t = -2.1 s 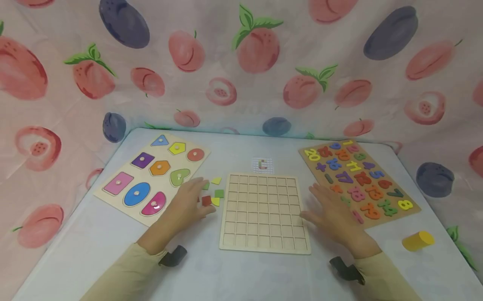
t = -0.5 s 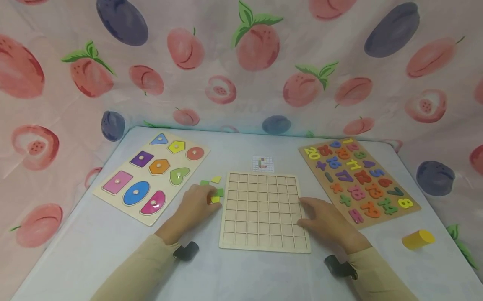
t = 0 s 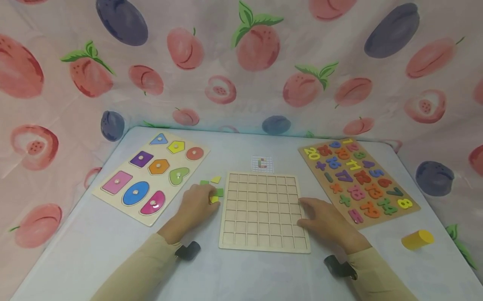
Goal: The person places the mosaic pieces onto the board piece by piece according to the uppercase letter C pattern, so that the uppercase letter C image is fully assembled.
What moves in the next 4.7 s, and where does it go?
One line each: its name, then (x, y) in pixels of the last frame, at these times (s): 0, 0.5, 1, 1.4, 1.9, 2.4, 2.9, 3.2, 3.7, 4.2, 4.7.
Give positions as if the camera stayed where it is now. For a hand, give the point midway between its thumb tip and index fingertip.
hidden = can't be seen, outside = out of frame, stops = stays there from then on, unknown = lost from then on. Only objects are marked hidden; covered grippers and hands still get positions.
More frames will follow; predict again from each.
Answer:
yellow quarter-circle mosaic piece: (215, 199) (214, 201) (214, 202) (215, 201) (216, 200) (217, 201) (220, 197) (227, 194) (235, 188) (239, 186) (243, 186)
left hand: (219, 199) (218, 200) (216, 200) (218, 201) (217, 199) (217, 199) (222, 196) (228, 193) (236, 186) (239, 185) (242, 184)

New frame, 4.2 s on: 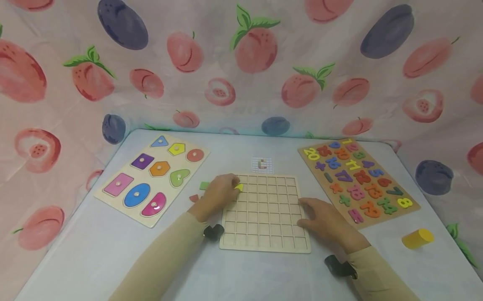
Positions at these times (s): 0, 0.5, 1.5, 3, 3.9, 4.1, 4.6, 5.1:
left hand: (239, 185) (242, 185) (244, 187) (222, 181) (202, 186) (200, 189) (202, 196) (206, 197)

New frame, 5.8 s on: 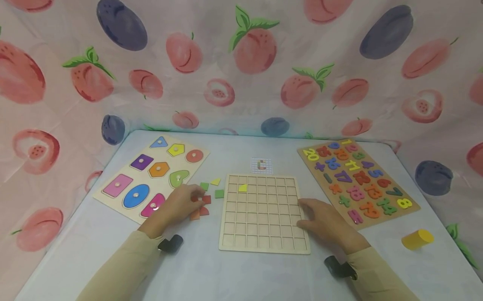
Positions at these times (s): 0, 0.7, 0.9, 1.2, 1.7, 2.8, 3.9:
red square mosaic piece: (207, 200) (207, 199) (207, 197) (211, 193) (225, 191) (247, 189) (252, 189)
left hand: (208, 198) (208, 198) (209, 196) (213, 193) (226, 190) (247, 185) (252, 186)

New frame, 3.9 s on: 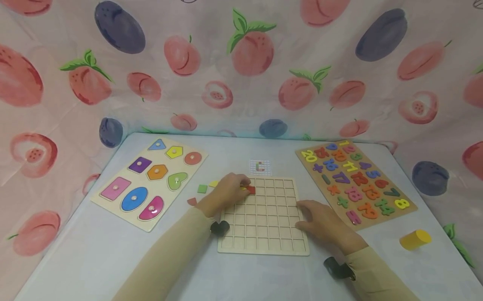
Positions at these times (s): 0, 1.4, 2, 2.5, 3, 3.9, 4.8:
left hand: (251, 188) (252, 187) (247, 184) (236, 181) (218, 180) stops

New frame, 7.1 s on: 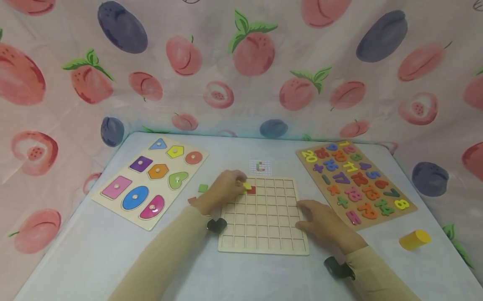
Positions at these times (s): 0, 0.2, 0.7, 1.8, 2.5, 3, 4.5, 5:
yellow quarter-circle mosaic piece: (247, 186) (248, 186) (252, 189) (260, 190) (261, 190) (261, 190) (272, 191) (272, 191)
left hand: (246, 183) (247, 185) (253, 187) (261, 188) (261, 188) (262, 187) (272, 188) (272, 188)

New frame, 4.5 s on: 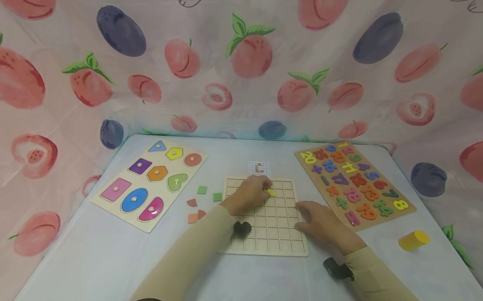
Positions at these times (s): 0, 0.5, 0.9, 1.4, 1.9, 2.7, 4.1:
left hand: (271, 189) (271, 189) (270, 188) (269, 188) (264, 187) (251, 188) (251, 189)

